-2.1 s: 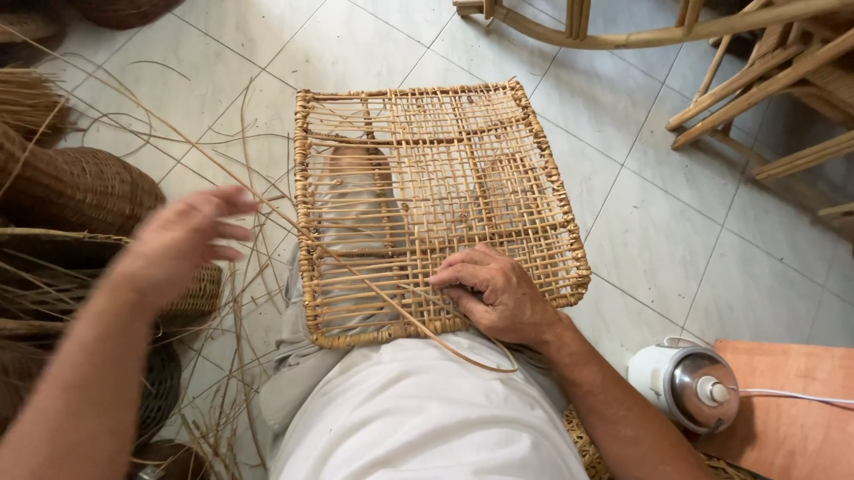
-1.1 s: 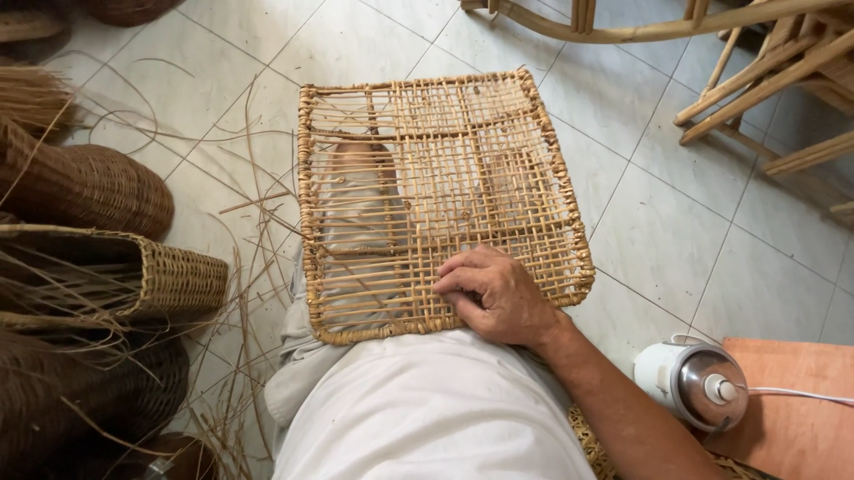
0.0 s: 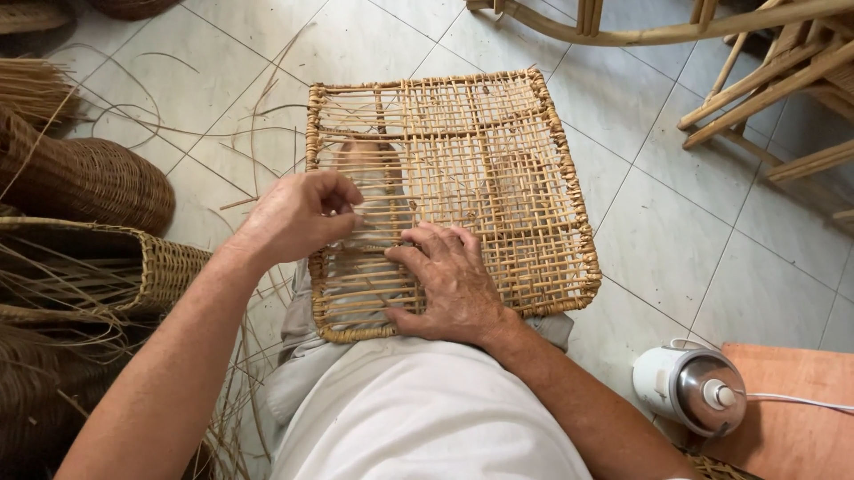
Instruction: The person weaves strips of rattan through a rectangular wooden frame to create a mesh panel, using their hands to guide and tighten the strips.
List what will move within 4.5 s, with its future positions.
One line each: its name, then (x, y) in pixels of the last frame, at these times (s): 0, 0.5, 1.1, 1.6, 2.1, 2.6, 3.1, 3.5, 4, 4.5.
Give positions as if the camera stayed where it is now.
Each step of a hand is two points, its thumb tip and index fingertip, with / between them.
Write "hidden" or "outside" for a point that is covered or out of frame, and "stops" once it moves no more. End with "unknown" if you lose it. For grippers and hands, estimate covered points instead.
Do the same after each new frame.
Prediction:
rectangular woven rattan panel: (447, 208) (444, 206) (444, 199) (442, 201) (417, 159) (404, 207) (399, 190) stops
long thin rattan strip: (363, 224) (380, 185) (347, 171) (344, 174) (307, 174) (309, 199) (310, 199) (310, 197) (352, 202) (348, 192)
left hand: (356, 224)/(354, 209) (394, 214)/(389, 209) (384, 202)/(375, 190) (370, 195)/(366, 176) (347, 189)/(338, 173) (333, 209)/(326, 200) (333, 204)/(326, 197) (330, 208)/(321, 202) (354, 195)/(351, 189) (354, 185)/(350, 182)
right hand: (380, 319)/(390, 254) (386, 317)/(391, 242) (460, 273)/(463, 217) (530, 231)/(581, 180) (538, 151)/(583, 97) (504, 203)/(534, 159) (494, 204)/(540, 149) (431, 263)/(427, 210) (378, 307)/(393, 234) (385, 292)/(390, 231)

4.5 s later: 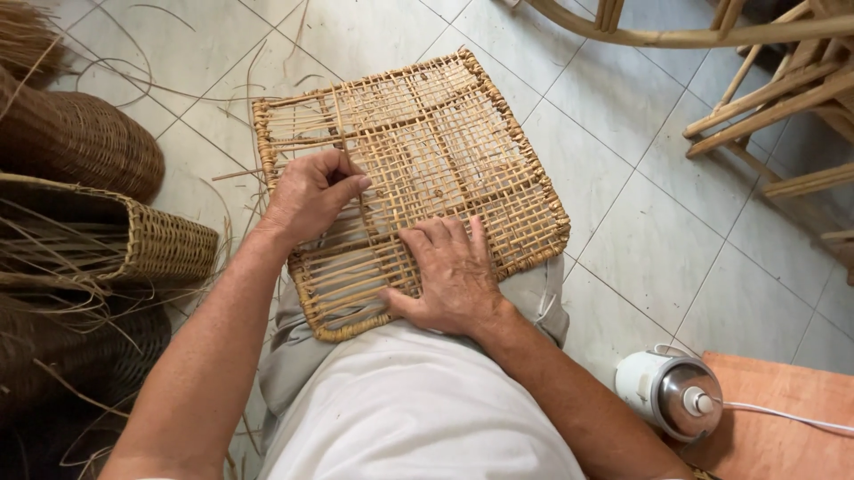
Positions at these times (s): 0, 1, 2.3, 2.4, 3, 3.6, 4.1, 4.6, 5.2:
rectangular woven rattan panel: (407, 192) (393, 203) (405, 208) stops
long thin rattan strip: (358, 189) (348, 189) (337, 173) (367, 176) (429, 241) (603, 196) (216, 138) (653, 178) (529, 175)
left hand: (365, 182)/(361, 179) (356, 179)/(355, 167) (289, 119)/(309, 108) (308, 157)/(347, 155) (227, 87)/(217, 70) (248, 110)/(255, 101) (385, 178)/(409, 156) (275, 177)/(280, 163) (394, 244)/(400, 245)
right hand: (391, 297)/(400, 234) (387, 288)/(393, 233) (371, 231)/(347, 212) (398, 203)/(368, 185) (533, 211)/(498, 204) (663, 236)/(660, 249) (636, 278)/(680, 185) (606, 263)/(594, 265) (442, 263)/(420, 226)

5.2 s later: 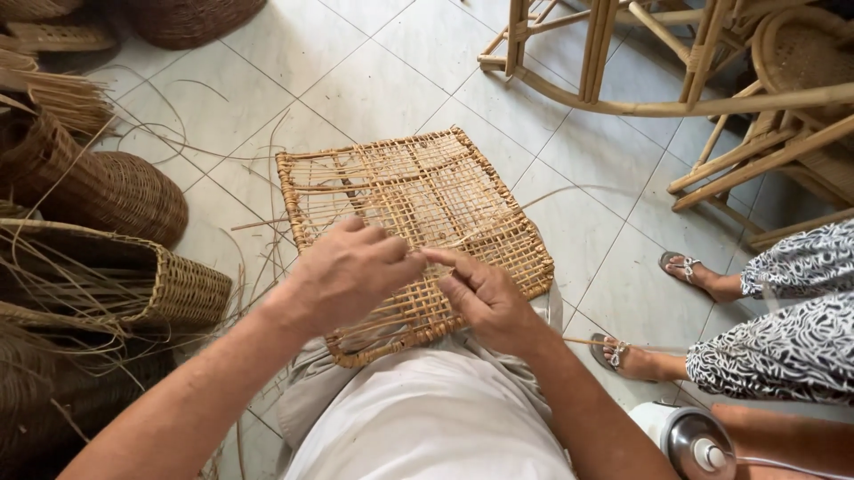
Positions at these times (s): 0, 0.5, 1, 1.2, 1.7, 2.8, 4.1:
rectangular woven rattan panel: (411, 240) (411, 240) (404, 234) (397, 237) (383, 225) (383, 228) (390, 227)
long thin rattan strip: (514, 211) (596, 194) (578, 124) (586, 144) (577, 146) (580, 130) (652, 192)
left hand: (401, 269)/(406, 271) (348, 219)/(344, 210) (320, 243)/(328, 246) (324, 258)/(332, 257) (324, 269)/(257, 225) (351, 262)/(347, 262) (350, 237)/(346, 239)
right hand: (442, 284)/(423, 253) (420, 231)/(404, 226) (401, 244)/(394, 242) (407, 246)/(397, 241) (403, 251)/(395, 241) (394, 254)/(389, 262) (414, 285)/(404, 264)

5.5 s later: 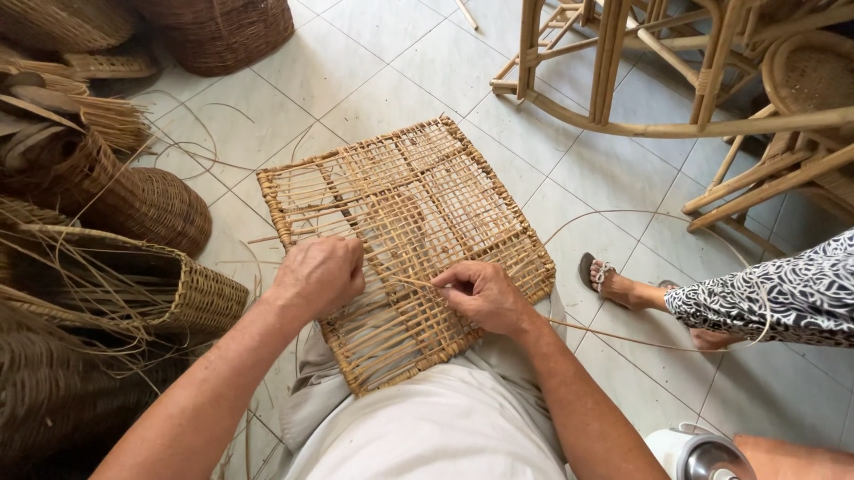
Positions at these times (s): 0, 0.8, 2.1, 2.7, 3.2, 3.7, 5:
long thin rattan strip: (694, 224) (725, 239) (699, 244) (720, 265) (731, 262) (723, 265) (674, 320)
left hand: (357, 275)/(349, 274) (374, 272)/(356, 273) (349, 261)/(349, 265) (353, 268)/(353, 264) (364, 264)/(357, 258) (356, 261)/(356, 259) (348, 248)/(354, 240)
right hand: (444, 296)/(434, 289) (440, 297)/(430, 290) (442, 314)/(426, 298) (448, 311)/(432, 297) (448, 311)/(434, 298) (436, 305)/(419, 293) (453, 314)/(439, 303)

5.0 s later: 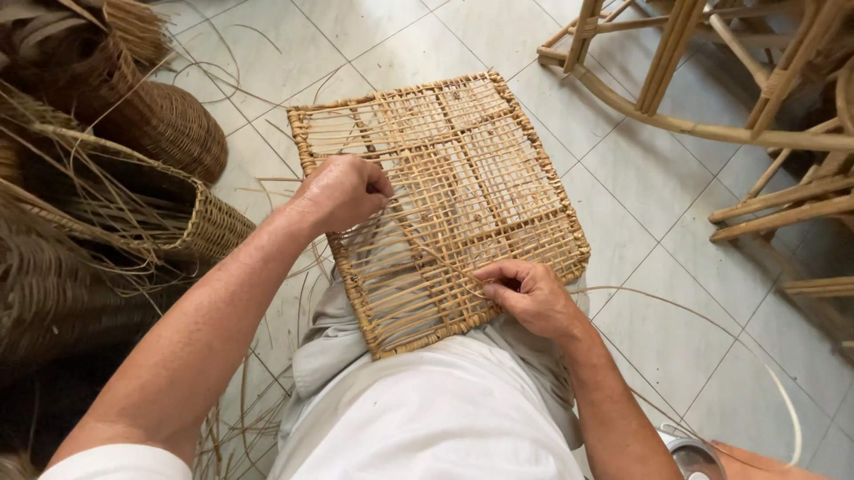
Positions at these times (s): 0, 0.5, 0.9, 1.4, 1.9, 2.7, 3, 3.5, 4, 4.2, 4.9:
rectangular woven rattan panel: (438, 211) (439, 211) (440, 208) (443, 211) (442, 215) (445, 213) (445, 214) (448, 214) (446, 218) (449, 223) (471, 221)
long thin rattan strip: (727, 333) (735, 338) (739, 339) (748, 343) (748, 347) (748, 356) (749, 357) (750, 359) (751, 352) (752, 358) (589, 225)
left hand: (385, 203)/(391, 196) (387, 203)/(396, 199) (382, 208)/(388, 202) (390, 201)/(397, 194) (377, 187)/(385, 180) (372, 196)/(369, 192) (378, 196)/(371, 186) (377, 197)/(372, 192) (362, 188)/(366, 186) (363, 185)/(373, 182) (321, 162)/(289, 155)
right hand: (484, 290)/(471, 275) (482, 290)/(471, 275) (487, 294)/(476, 282) (483, 292)/(472, 277) (478, 297)/(462, 275) (489, 306)/(474, 289) (491, 305)/(476, 289) (490, 307)/(475, 289) (480, 300)/(464, 280) (481, 304)/(462, 278) (497, 415)/(483, 387)

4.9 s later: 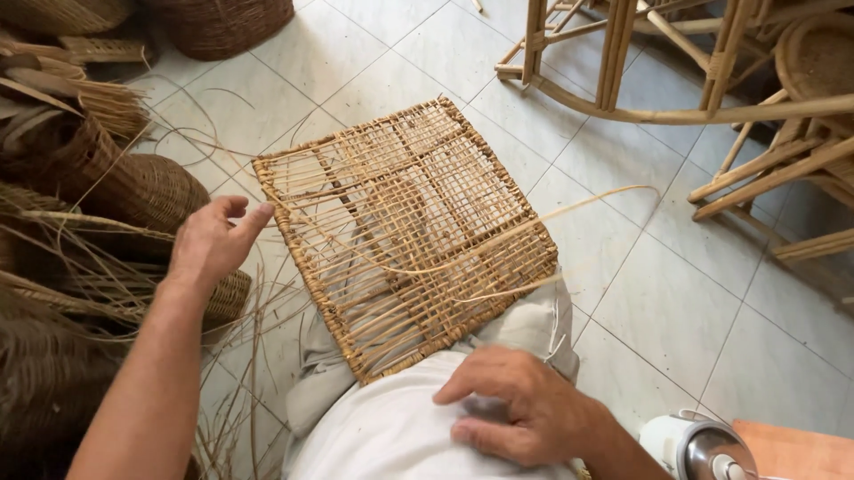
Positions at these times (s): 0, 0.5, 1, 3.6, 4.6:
long thin rattan strip: (534, 223) (502, 256) (313, 245) hidden (312, 234)
left hand: (271, 204)/(246, 203) (282, 178)/(261, 183) (95, 163)/(128, 169) unknown
right hand: (451, 413)/(439, 389) (455, 342)/(444, 322) (455, 341)/(445, 328) (422, 323)/(421, 316) (400, 304)/(416, 296)

